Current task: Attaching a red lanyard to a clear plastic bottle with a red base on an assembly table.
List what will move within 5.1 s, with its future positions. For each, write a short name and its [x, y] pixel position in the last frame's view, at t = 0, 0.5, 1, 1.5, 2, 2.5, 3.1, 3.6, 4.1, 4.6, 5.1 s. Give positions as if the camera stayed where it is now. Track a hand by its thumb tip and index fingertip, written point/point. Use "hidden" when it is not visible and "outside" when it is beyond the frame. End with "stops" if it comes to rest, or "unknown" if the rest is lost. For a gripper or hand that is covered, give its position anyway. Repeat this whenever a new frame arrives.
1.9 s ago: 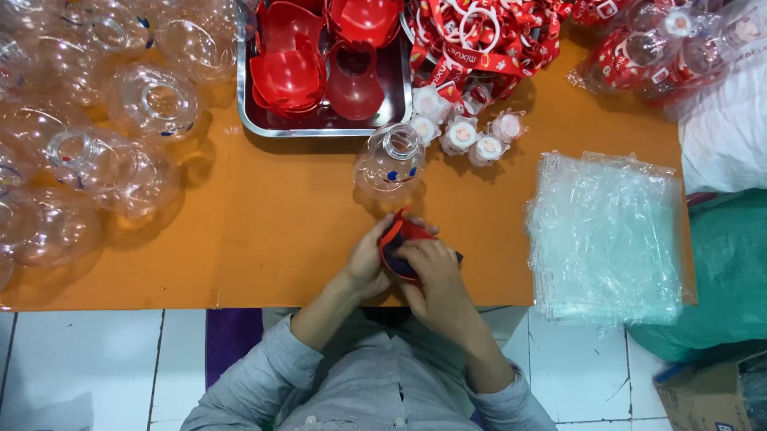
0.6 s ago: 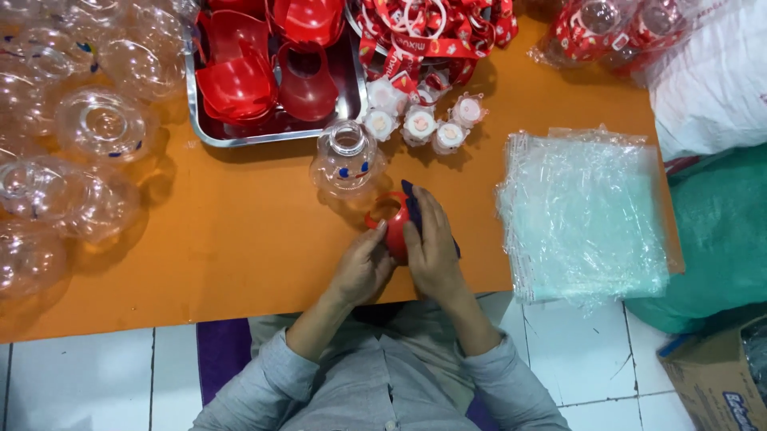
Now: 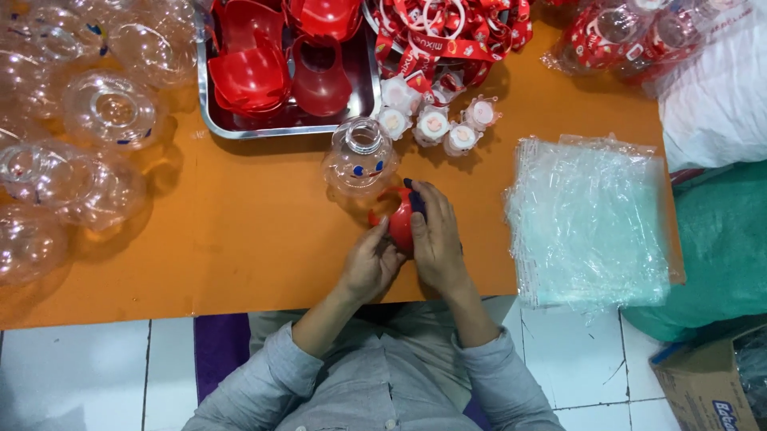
red plastic bottle base piece: [398, 220] [402, 215] [405, 224] [405, 233] [405, 243] [416, 247] [413, 211] [430, 241] [412, 237] [419, 237] [413, 241]
dark blue cloth: [417, 204] [417, 215] [436, 207] [451, 216] [436, 219] [417, 205] [417, 233] [445, 208] [428, 198] [422, 255] [418, 242]
left hand: [384, 213]/[408, 211] [384, 210]/[408, 217] [421, 254]/[426, 237] [418, 275]/[423, 272] [424, 265]/[415, 282] [426, 268]/[408, 285] [420, 267]/[419, 279] [425, 272]/[428, 277] [416, 255]/[428, 247] [394, 238]/[402, 204] [414, 261]/[414, 210]
right hand: [416, 216]/[413, 185] [402, 251]/[412, 202] [436, 232]/[432, 196] [413, 242]/[396, 207] [429, 254]/[417, 217] [442, 206]/[415, 214] [406, 284]/[403, 251] [473, 214]/[453, 214] [444, 241]/[439, 209] [448, 247]/[424, 230] [397, 256]/[387, 255]

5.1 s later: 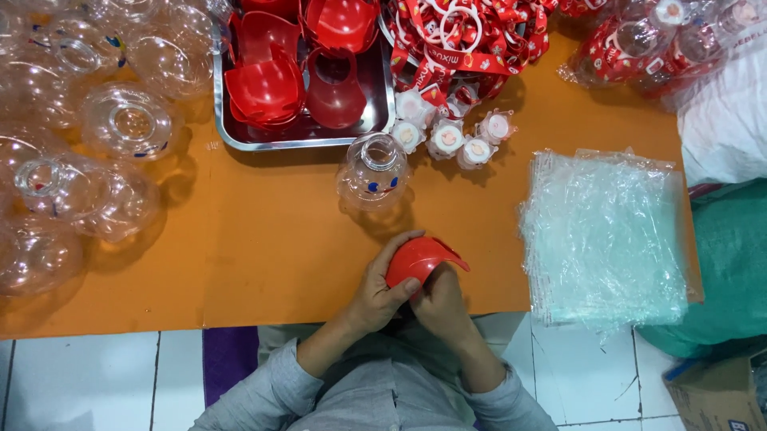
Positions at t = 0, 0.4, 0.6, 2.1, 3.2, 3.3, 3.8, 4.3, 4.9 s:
red plastic bottle base piece: [422, 261] [414, 251] [409, 249] [416, 279] [477, 256] [478, 250] [440, 254] [443, 250] [432, 258]
dark blue cloth: [430, 272] [428, 263] [405, 271] [485, 252] stops
clear plastic bottle with blue eyes: [375, 177] [375, 177] [375, 177] [375, 177] [372, 199] [385, 211] [389, 217] [408, 214] [413, 221]
left hand: [423, 282]/[423, 229] [410, 266]/[419, 225] [407, 266]/[411, 221] [379, 257]/[418, 268] [389, 215]/[371, 185] [390, 228]/[382, 185] [391, 238]/[390, 190] [396, 229]/[405, 209] [425, 249]/[408, 185]
right hand: [405, 275]/[395, 273] [411, 255]/[406, 256] [387, 257]/[405, 277] [428, 260]/[405, 249] [497, 250]/[485, 215] [499, 242]/[491, 213] [419, 269]/[445, 213] [410, 271]/[455, 205] [441, 276]/[451, 215]

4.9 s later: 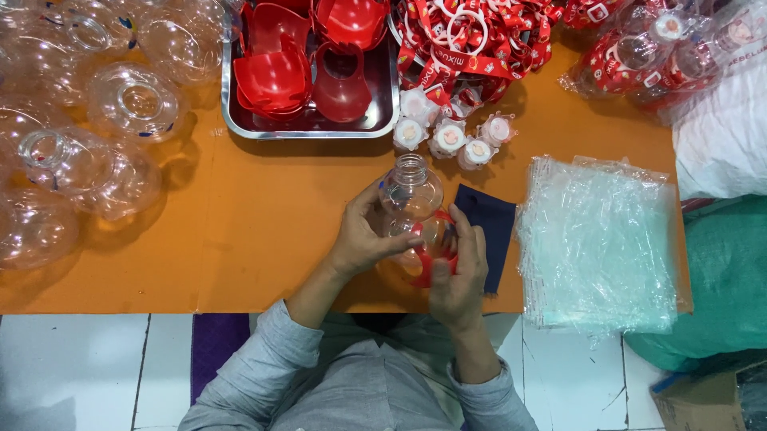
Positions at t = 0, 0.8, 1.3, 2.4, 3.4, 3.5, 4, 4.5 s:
red plastic bottle base piece: [431, 249] [418, 259] [421, 263] [424, 253] [426, 218] [420, 212] [422, 219] [425, 218]
clear plastic bottle with blue eyes: [413, 213] [411, 218] [417, 226] [427, 234] [428, 213] [420, 208] [427, 214] [428, 214]
left hand: [424, 241]/[411, 178] [424, 246]/[411, 175] [420, 252]/[420, 186] [422, 261]/[420, 196] [431, 260]/[405, 182] [427, 247]/[396, 180] [427, 245]/[406, 190] [421, 242]/[411, 187]
right hand: [440, 266]/[451, 209] [448, 236]/[442, 211] [448, 234]/[441, 207] [463, 231]/[447, 207] [422, 237]/[454, 176] [412, 232]/[455, 169] [409, 242]/[450, 195] [405, 242]/[448, 197]

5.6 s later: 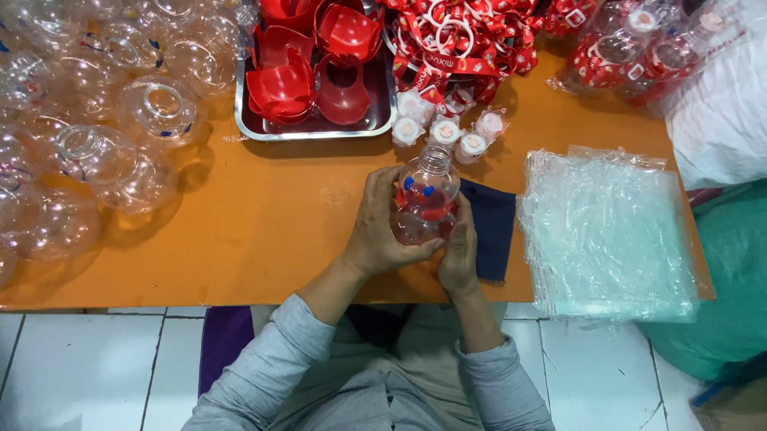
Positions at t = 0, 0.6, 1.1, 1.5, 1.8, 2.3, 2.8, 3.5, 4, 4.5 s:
red plastic bottle base piece: [424, 207] [418, 195] [411, 191] [400, 181] [396, 177] [399, 164] stops
clear plastic bottle with blue eyes: [425, 198] [420, 189] [413, 189] [401, 179] [398, 178] [404, 168] stops
red lanyard with pink ring: hidden hidden hidden hidden hidden hidden hidden outside outside [634, 54]
left hand: [446, 245]/[410, 169] [441, 226]/[402, 172] [429, 219]/[393, 164] [420, 207]/[376, 154] [419, 208]/[365, 149] [381, 144]/[369, 106] [448, 43]/[462, 5] [465, 31]/[464, 7] outside [703, 2]/outside
right hand: [467, 222]/[444, 183] [458, 218]/[450, 184] [440, 213]/[444, 179] [429, 212]/[434, 183] [434, 209]/[433, 185] [446, 150]/[450, 139] [469, 27]/[478, 18] outside outside outside

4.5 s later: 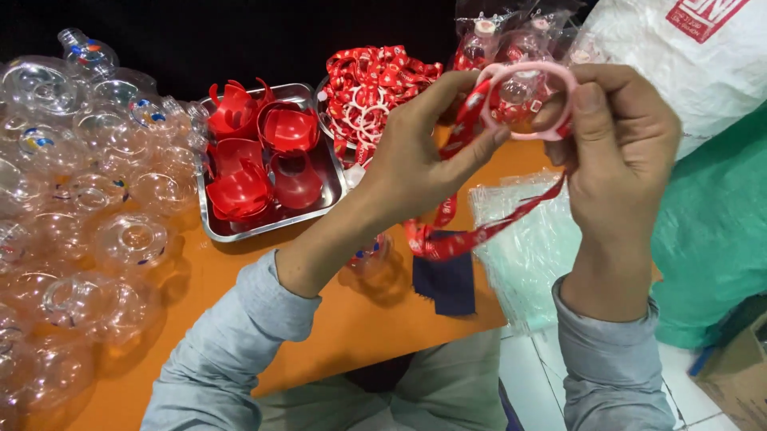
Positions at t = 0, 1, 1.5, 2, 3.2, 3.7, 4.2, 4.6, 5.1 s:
red lanyard with pink ring: [482, 162] [454, 267] [476, 280] [448, 282] [406, 280] [385, 285] [400, 289] [398, 282] [372, 298]
left hand: [507, 132]/[496, 85] [452, 260]/[460, 245] [411, 289]/[418, 241] [344, 322]/[356, 303] [272, 299]/[274, 291] [266, 302]/[254, 295] [354, 315]/[342, 289] [409, 308]/[410, 298] [396, 306]/[396, 317]
right hand: [580, 88]/[562, 81] [518, 201]/[499, 184] [604, 209]/[591, 202] [565, 210]/[556, 205] [552, 223]/[545, 211] [514, 245]/[507, 232] [488, 256]/[477, 237] [493, 269]/[485, 244] [404, 324]/[414, 273]

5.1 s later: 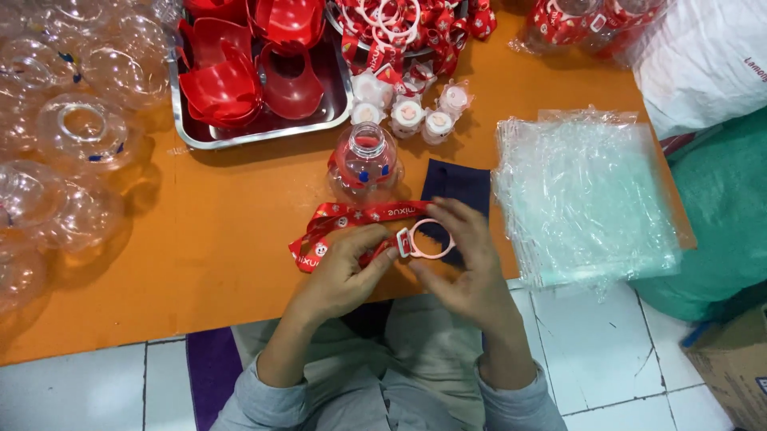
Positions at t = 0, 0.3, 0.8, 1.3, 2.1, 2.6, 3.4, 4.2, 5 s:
red lanyard with pink ring: [372, 232] [376, 229] [376, 234] [400, 234] [425, 232] [343, 241] [407, 273] [400, 240] [389, 233]
left hand: [401, 244]/[399, 257] [396, 246]/[397, 260] [368, 244]/[360, 262] [340, 243]/[357, 227] [292, 219]/[298, 197] [213, 212]/[192, 195] [245, 350]/[272, 358] [275, 245]/[264, 238] [259, 228]/[279, 246]
right hand: [407, 266]/[427, 208] [392, 271]/[393, 233] [394, 266]/[395, 238] [449, 262]/[462, 233] [601, 203]/[596, 197] [451, 258]/[453, 234] [541, 215]/[539, 214] [542, 219]/[538, 219] [517, 225]/[519, 211]

